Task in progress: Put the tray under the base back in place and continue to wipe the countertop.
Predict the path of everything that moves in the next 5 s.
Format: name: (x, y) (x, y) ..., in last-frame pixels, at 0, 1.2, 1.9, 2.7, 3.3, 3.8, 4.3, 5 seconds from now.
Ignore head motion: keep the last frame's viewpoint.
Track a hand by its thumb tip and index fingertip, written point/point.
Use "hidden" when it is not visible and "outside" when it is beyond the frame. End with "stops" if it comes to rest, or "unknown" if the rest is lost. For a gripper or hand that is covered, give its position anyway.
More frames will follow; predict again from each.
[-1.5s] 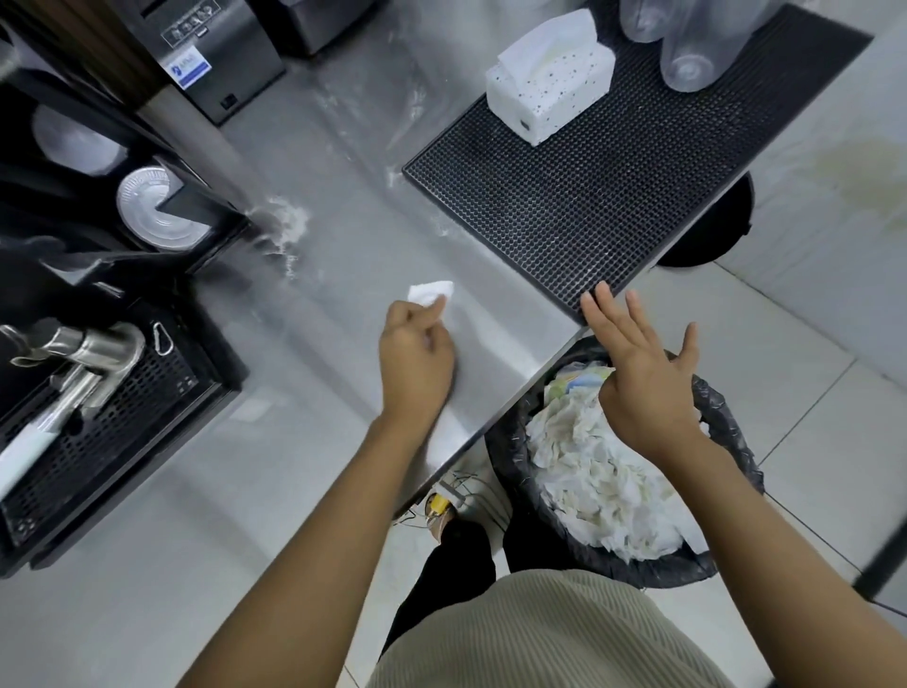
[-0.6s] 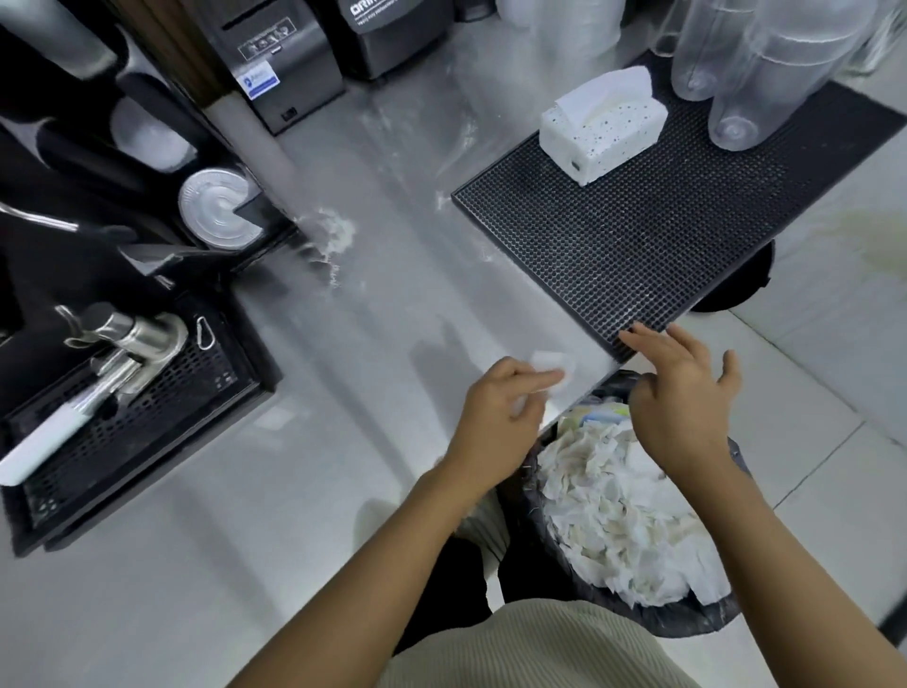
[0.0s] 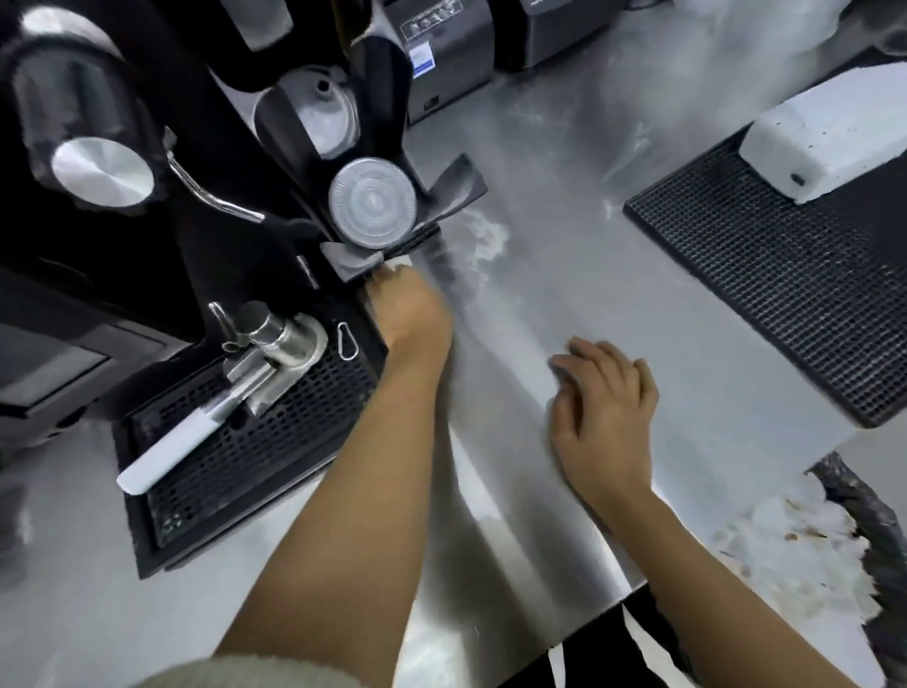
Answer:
folded white tissue: (398, 264) (431, 244) (445, 236) (501, 269) (411, 254) (449, 232) (415, 247) (494, 213)
left hand: (416, 287)/(403, 279) (429, 266)/(421, 239) (441, 258)/(437, 229) (486, 296)/(497, 270) (409, 274)/(402, 253) (447, 250)/(438, 222) (418, 260)/(410, 247) (490, 235)/(498, 220)
right hand: (570, 391)/(555, 365) (565, 400)/(546, 383) (566, 397)/(544, 384) (565, 396)/(545, 374) (663, 247)/(649, 223) (661, 243)/(648, 219) (660, 243)/(645, 231) (663, 239)/(643, 235)

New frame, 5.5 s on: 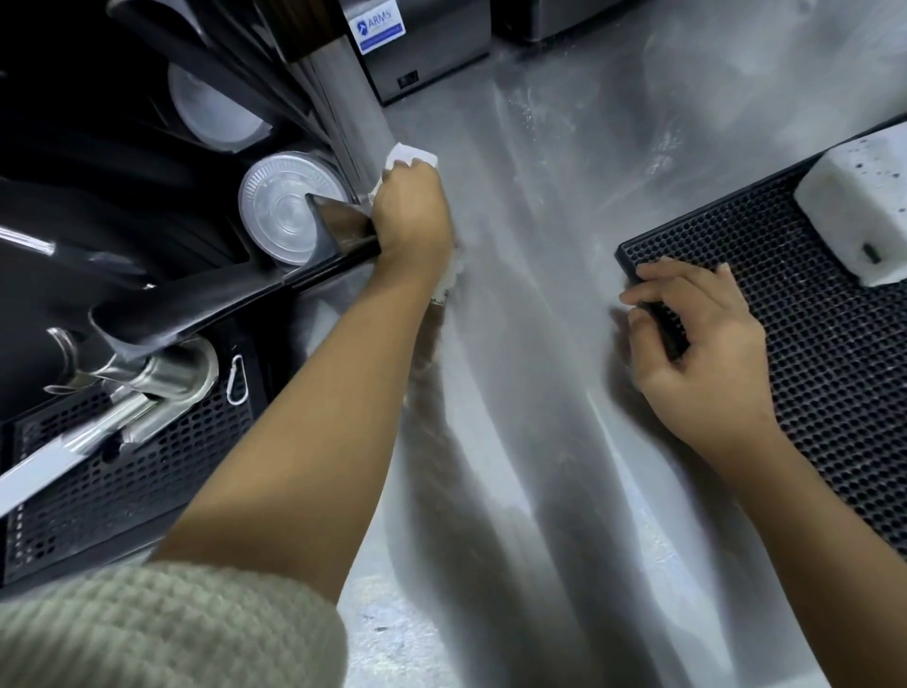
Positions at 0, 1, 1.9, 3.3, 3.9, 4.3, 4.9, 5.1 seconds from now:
folded white tissue: (410, 159) (439, 245) (381, 285) (483, 346) (485, 361) (494, 329) (418, 285) (433, 292)
left hand: (400, 191)/(412, 170) (417, 298)/(438, 269) (363, 319)/(374, 298) (481, 336)/(492, 330) (473, 331)/(504, 340) (507, 338)/(479, 350) (392, 288)/(398, 285) (422, 294)/(423, 301)
right hand: (643, 314)/(623, 304) (642, 312)/(621, 311) (694, 374)/(677, 333) (702, 366)/(682, 338) (523, 350)/(513, 300) (510, 337)/(528, 316) (664, 344)/(633, 301) (673, 353)/(654, 308)

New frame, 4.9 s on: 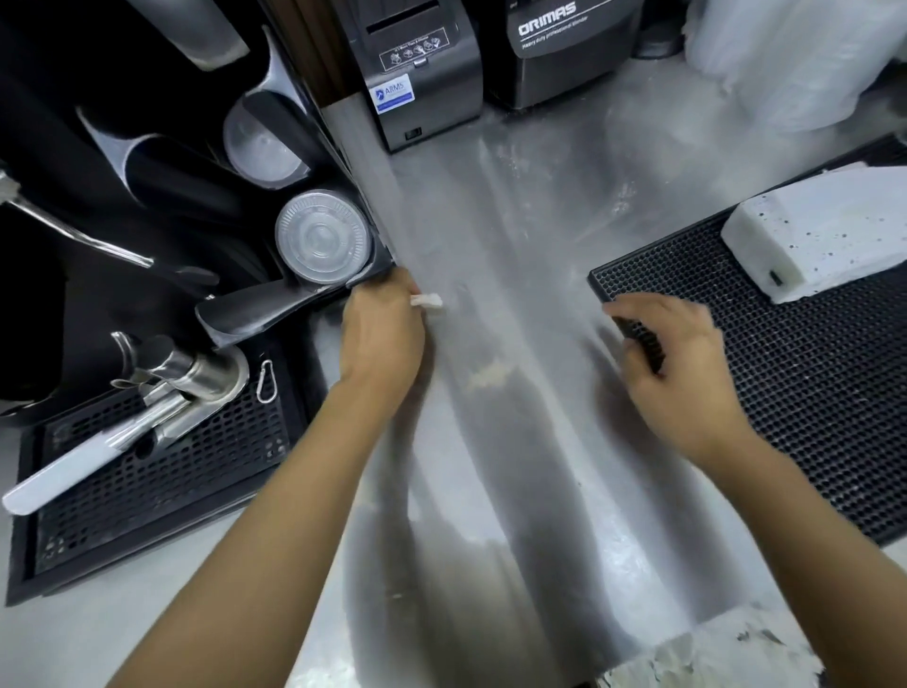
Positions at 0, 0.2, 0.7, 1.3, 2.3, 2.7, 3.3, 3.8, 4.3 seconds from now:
folded white tissue: (425, 301) (437, 308) (381, 331) (430, 295) (484, 318) (578, 428) (609, 447) (686, 466) (704, 551)
left hand: (404, 302)/(408, 301) (428, 309)/(427, 315) (372, 339)/(376, 339) (424, 303)/(433, 296) (492, 319)/(498, 322) (578, 429)/(589, 418) (612, 448)/(620, 442) (674, 467)/(701, 456) (699, 557)/(722, 532)
right hand: (626, 346)/(601, 312) (634, 354)/(619, 320) (663, 363)/(643, 328) (679, 375)/(651, 342) (711, 385)/(682, 350) (789, 449)/(759, 409) (796, 457)/(770, 412) (805, 487)/(788, 438) (849, 508)/(837, 455)

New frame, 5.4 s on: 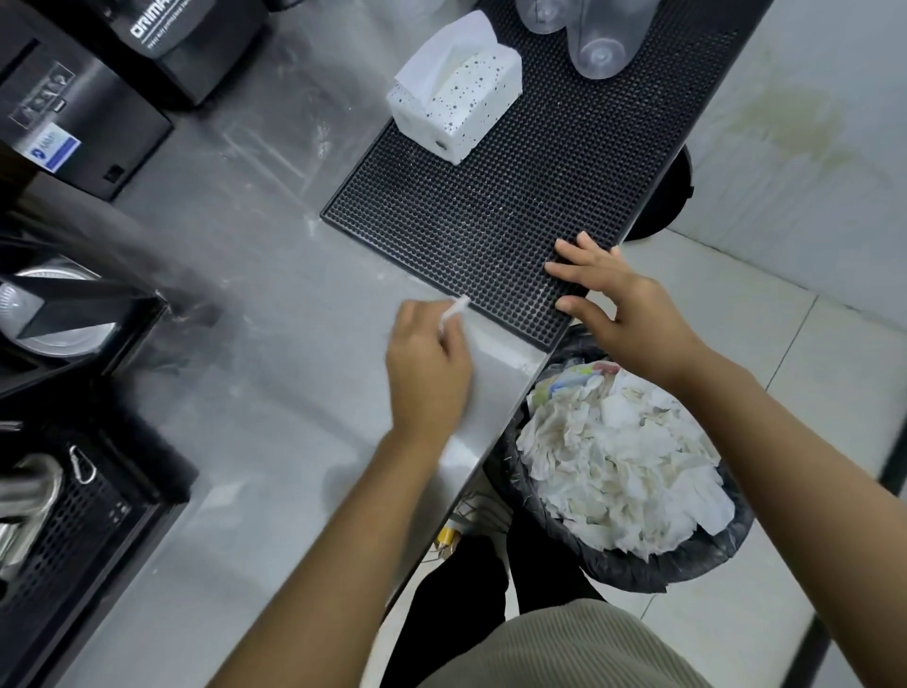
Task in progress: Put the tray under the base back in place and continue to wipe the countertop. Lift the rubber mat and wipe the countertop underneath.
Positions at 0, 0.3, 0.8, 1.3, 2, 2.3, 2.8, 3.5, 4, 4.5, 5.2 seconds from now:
folded white tissue: (453, 311) (461, 329) (453, 344) (377, 426) (438, 388) (529, 354) (507, 341) (324, 306) (280, 80) (314, 211) (321, 188)
left hand: (446, 321)/(453, 310) (458, 335)/(466, 319) (447, 352)/(457, 333) (381, 424)/(388, 426) (437, 398)/(448, 400) (528, 363)/(534, 363) (506, 347)/(514, 334) (320, 299)/(328, 296) (275, 94)/(284, 80) (291, 221)/(315, 197) (296, 191)/(331, 184)
right hand: (562, 301)/(547, 264) (561, 302)/(547, 263) (562, 300)/(547, 263) (567, 307)/(549, 278) (625, 437)/(616, 398) (640, 436)/(631, 397) (625, 436)/(615, 401) (425, 255)/(401, 238) (380, 155)/(367, 133) (375, 156)/(359, 135) (370, 151)/(358, 135)

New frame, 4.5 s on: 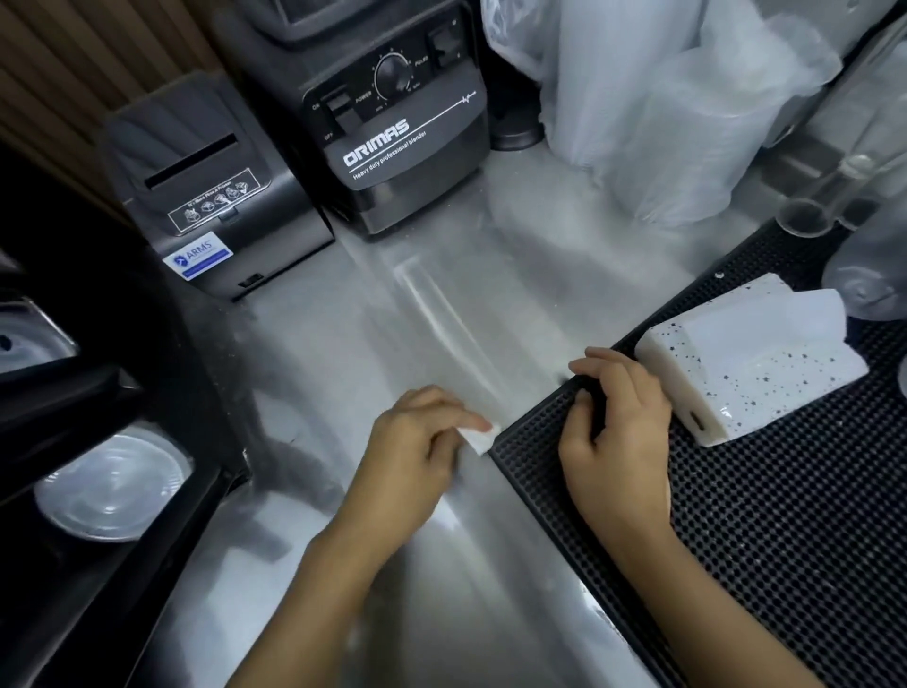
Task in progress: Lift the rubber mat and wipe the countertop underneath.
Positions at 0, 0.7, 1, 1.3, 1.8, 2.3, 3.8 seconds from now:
folded white tissue: (479, 437) (499, 411) (519, 340) (457, 476) (425, 349) (350, 281) (316, 368)
left hand: (444, 432)/(489, 425) (466, 404)/(512, 408) (491, 335)/(527, 335) (417, 472)/(471, 472) (391, 361)/(426, 346) (331, 298)/(354, 277) (287, 388)/(313, 355)
right hand: (584, 401)/(573, 367) (585, 397)/(572, 367) (587, 401)/(574, 368) (586, 401)/(570, 370) (580, 400)/(563, 370) (508, 401)/(491, 381) (506, 402)/(488, 395)

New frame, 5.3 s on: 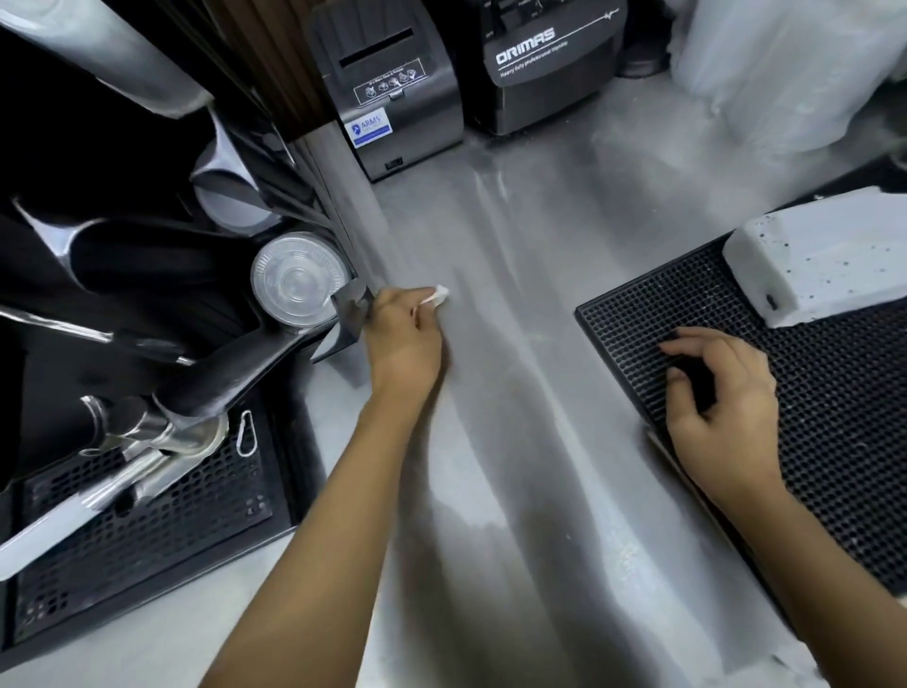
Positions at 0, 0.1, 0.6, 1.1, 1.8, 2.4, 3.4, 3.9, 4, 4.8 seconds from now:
folded white tissue: (435, 296) (451, 302) (518, 285) (526, 303) (571, 281) (589, 284) (673, 412) (677, 371) (699, 414) (635, 342)
black rubber bar mat: (815, 376) (815, 376) (815, 376) (815, 376) (866, 360) (876, 356) (886, 359) stops
left hand: (429, 298)/(439, 292) (440, 316)/(454, 302) (506, 291)/(527, 284) (518, 306)/(535, 299) (553, 289)/(573, 278) (568, 293)/(593, 283) (639, 406)/(677, 398) (645, 374)/(671, 359) (668, 411)/(699, 400) (615, 346)/(638, 339)
right hand: (676, 372)/(664, 348) (689, 387)/(678, 360) (678, 434)/(689, 415) (655, 443)/(690, 415) (709, 430)/(700, 416) (730, 423)/(741, 403) (758, 385)/(748, 371) (772, 381)/(765, 362) (769, 382)/(758, 365) (775, 381)/(777, 365)

